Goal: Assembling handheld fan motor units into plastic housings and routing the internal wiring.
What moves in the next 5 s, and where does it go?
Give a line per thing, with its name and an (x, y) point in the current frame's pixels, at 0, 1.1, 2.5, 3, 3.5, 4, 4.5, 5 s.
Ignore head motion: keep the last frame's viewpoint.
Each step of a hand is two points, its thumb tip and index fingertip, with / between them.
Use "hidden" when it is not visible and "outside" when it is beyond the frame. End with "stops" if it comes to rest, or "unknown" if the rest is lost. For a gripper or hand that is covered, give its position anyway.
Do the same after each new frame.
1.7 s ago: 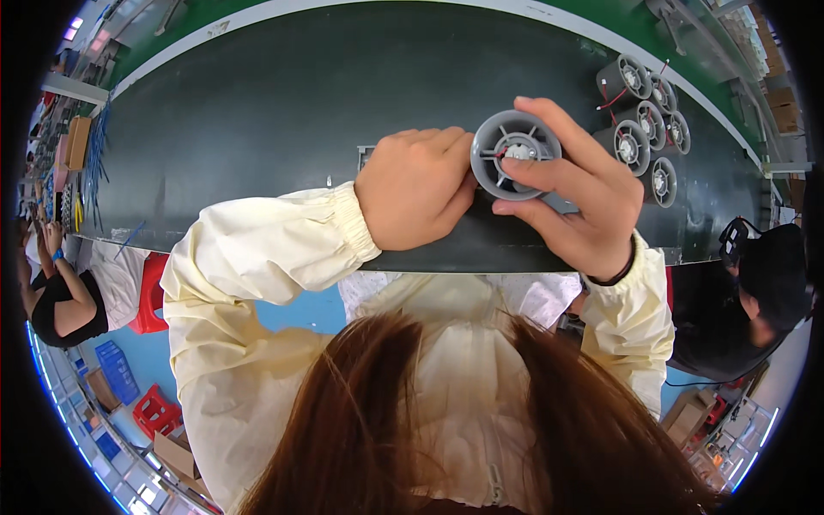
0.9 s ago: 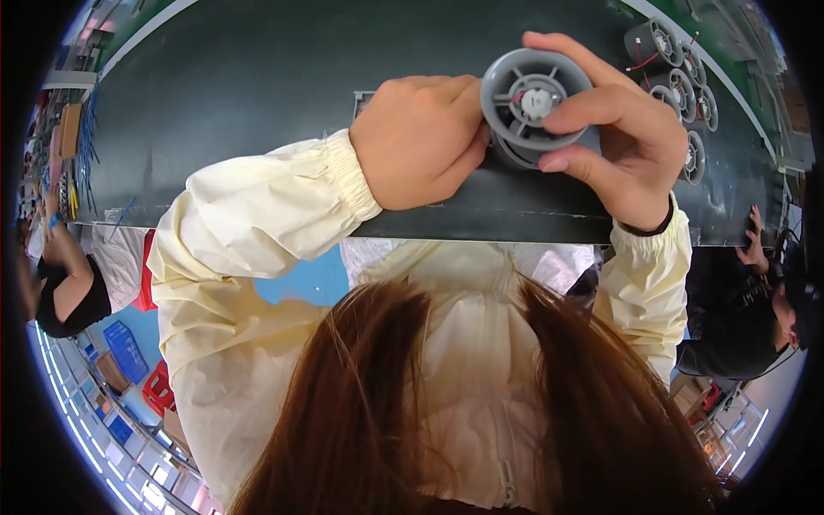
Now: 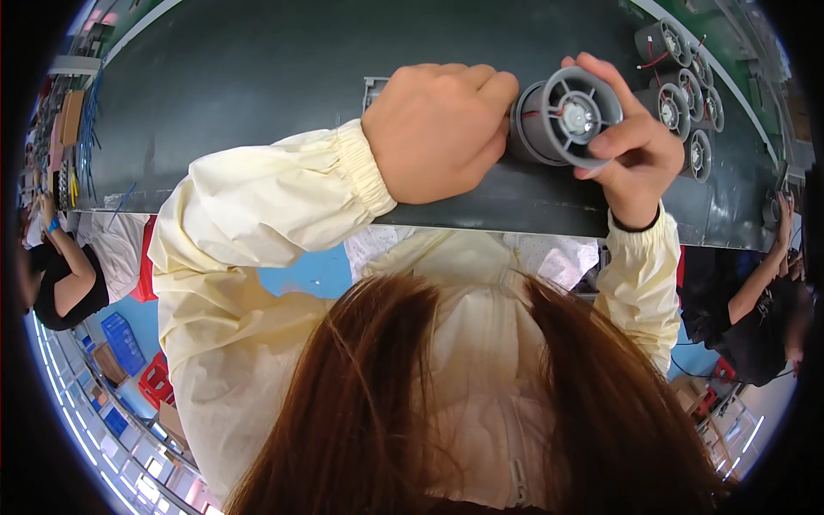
gray fan motor unit with red wire: (572, 117) (548, 132) (543, 136) (540, 137) (540, 136) (544, 136) (513, 67) outside
gray plastic fan housing: (515, 129) (489, 130) (500, 136) (491, 136) (486, 133) (478, 138) (462, 82) outside
left hand: (496, 128)/(489, 109) (457, 129)/(468, 116) (437, 151)/(443, 147) (419, 154)/(434, 143) (419, 144)/(425, 134) (407, 136)/(416, 130) (414, 124)/(414, 63) outside
right hand: (567, 171)/(585, 143) (528, 192)/(569, 162) (511, 177)/(558, 184) (511, 176)/(558, 185) (507, 178)/(555, 185) (501, 180)/(550, 182) (496, 163)/(544, 113) (511, 184)/(542, 163)

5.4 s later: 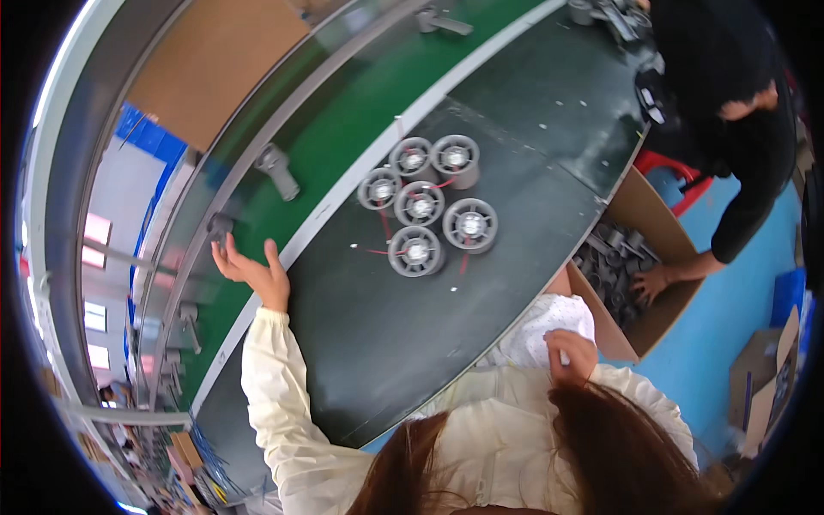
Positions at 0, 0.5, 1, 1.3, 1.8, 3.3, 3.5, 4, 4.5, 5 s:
left hand: (267, 242)/(224, 239) (442, 378)/(439, 361) (512, 351)/(532, 334) (513, 342)/(532, 320) (487, 343)/(502, 327) (469, 366)/(472, 359) (473, 365)/(473, 364) (479, 374)/(497, 354) (518, 354)/(536, 320) (539, 357)/(572, 330)
right hand: (550, 343)/(548, 345) (600, 290)/(605, 286) (578, 307)/(583, 306) (587, 303)/(596, 301) (583, 296)/(612, 298) (582, 270)/(596, 273) (580, 285)/(596, 285) (584, 290)/(603, 289) (583, 280)/(602, 277) (602, 276)/(620, 268)

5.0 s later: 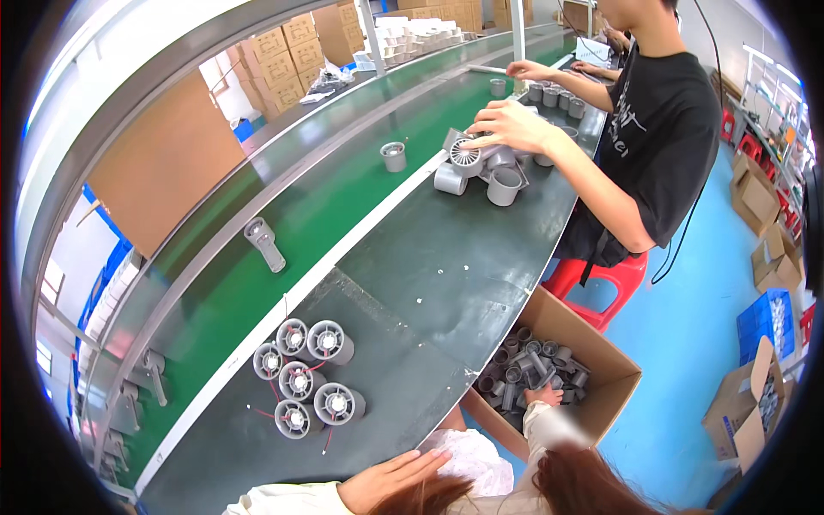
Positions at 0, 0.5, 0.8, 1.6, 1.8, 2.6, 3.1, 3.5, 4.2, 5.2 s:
bunch of gray fan housings: hidden (571, 366) (601, 371) (600, 377) (609, 348) (212, 466) (230, 459) (211, 474) stops
left hand: (424, 494)/(453, 473) (360, 514)/(376, 502) outside outside/(339, 511) outside/(342, 512) outside outside/(397, 508) outside (375, 470)/(396, 453) (374, 504)/(382, 481)
right hand: (526, 393)/(546, 383) (548, 388)/(568, 364) (585, 401)/(600, 363) (563, 395)/(581, 375) (591, 380)/(613, 333) (197, 495)/(189, 466) (213, 489)/(201, 464) outside (514, 388)/(537, 390) (497, 380)/(524, 373)

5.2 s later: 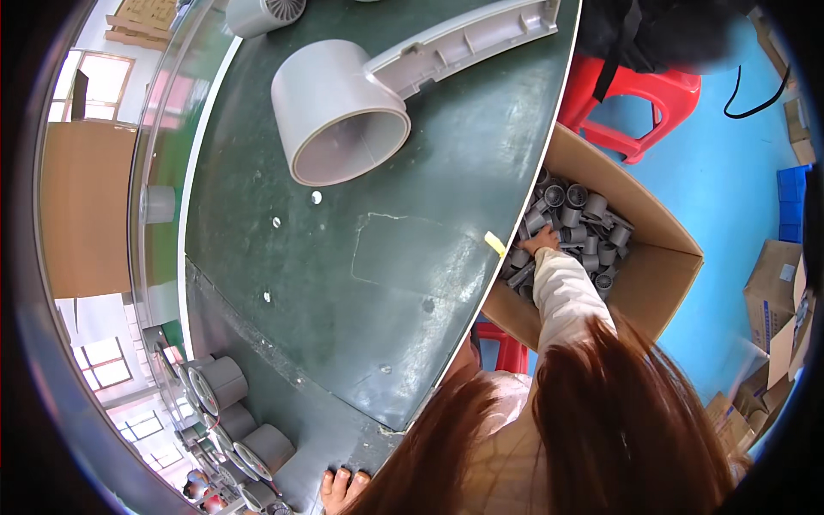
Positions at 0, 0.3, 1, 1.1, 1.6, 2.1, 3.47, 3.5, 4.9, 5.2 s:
bunch of gray fan housings: hidden hidden (543, 239) (547, 235) outside (270, 511) (260, 494) stops
gray plastic fan housing: hidden hidden hidden hidden hidden (282, 493) (270, 479) (277, 482) (285, 475) (284, 472)
gray fan motor unit with red wire: (157, 203) (157, 203) (157, 203) (157, 203) (157, 203) (157, 203) (157, 203) (157, 203) (199, 253) (203, 281)
left hand: (379, 495)/(378, 474) (384, 495)/(381, 471) (399, 471)/(405, 450) (401, 472)/(410, 450) (359, 510)/(360, 513) (330, 511)/(293, 511) (298, 499)/(264, 499) (295, 503)/(263, 502) (316, 484)/(289, 482) (311, 483)/(287, 479)
right hand: (516, 244)/(548, 227) (528, 264)/(549, 242) (532, 261)/(547, 244) (542, 259)/(554, 243) (479, 511)/(469, 472) (318, 514)/(312, 491) (280, 499)/(296, 484) (282, 500)/(299, 485) (170, 317)/(166, 267) (185, 321)/(184, 310)

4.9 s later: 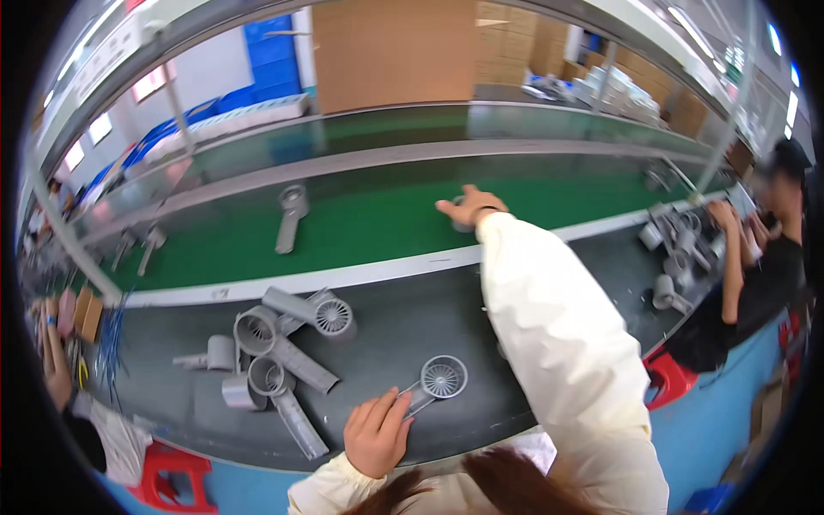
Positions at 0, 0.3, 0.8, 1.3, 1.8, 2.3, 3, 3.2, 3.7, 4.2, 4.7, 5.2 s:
gray plastic fan housing: (427, 389) (431, 386) (412, 403) (418, 401) (416, 403) (412, 402) (398, 400) (395, 396) stops
gray fan motor unit with red wire: (463, 214) (446, 224) (496, 386) (506, 381) (470, 372) (427, 302) (460, 283) (469, 287) (490, 370) (503, 392) (493, 409) (496, 412)
left hand: (409, 422)/(410, 398) (406, 418)/(408, 395) (381, 427)/(387, 404) (391, 423)/(402, 399) (391, 424)/(401, 402) (384, 424)/(392, 399) (378, 419)/(381, 396) (373, 416)/(376, 393) (366, 410)/(375, 386) (416, 435)/(434, 417) (447, 425)/(447, 414) (446, 431)/(446, 423)
right hand: (441, 205)/(472, 193) (446, 223)/(441, 216) (519, 401)/(485, 389) (501, 407)/(494, 386) (471, 389)/(460, 344) (417, 320)/(451, 261) (449, 299)/(489, 244) (452, 306)/(484, 255) (478, 390)/(492, 345) (484, 413)/(499, 362) (480, 430)/(483, 389) (479, 435)/(478, 412)

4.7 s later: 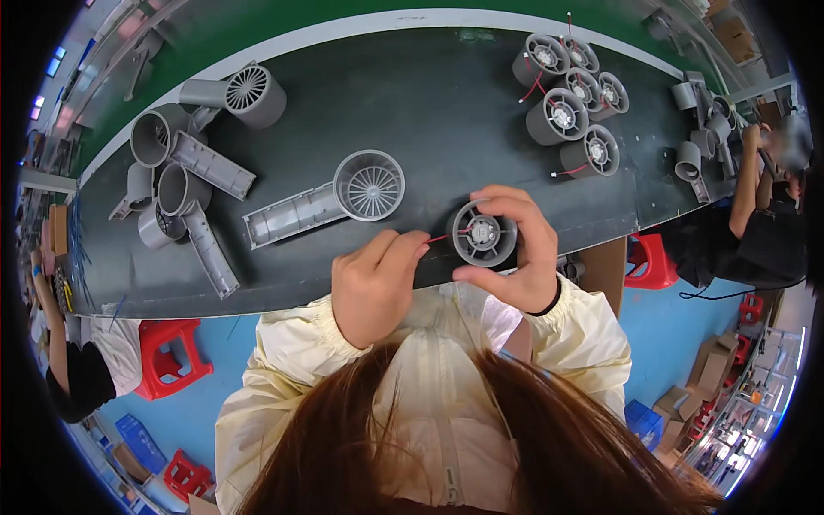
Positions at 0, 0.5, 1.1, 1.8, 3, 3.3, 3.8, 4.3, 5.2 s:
gray plastic fan housing: (335, 201) (335, 201) (335, 201) (335, 201) (353, 199) (357, 202) (365, 204) (352, 212) (355, 212)
gray fan motor unit with red wire: (483, 233) (482, 236) (484, 235) (485, 235) (432, 159) (409, 168) (395, 183) (367, 175) (383, 184)
left hand: (421, 252)/(422, 237) (419, 263)/(421, 250) (423, 261)/(428, 247) (424, 256)/(433, 245) (335, 233)/(325, 185) (343, 236)/(332, 191) (372, 227)/(363, 203) (354, 217)/(350, 207) (350, 215)/(345, 209)
right hand: (467, 266)/(479, 201) (466, 274)/(468, 238) (467, 274)/(475, 245) (468, 267)/(474, 241) (419, 196)/(412, 166) (400, 207)/(389, 179) (393, 224)/(377, 194) (364, 228)/(364, 181) (389, 226)/(388, 187)

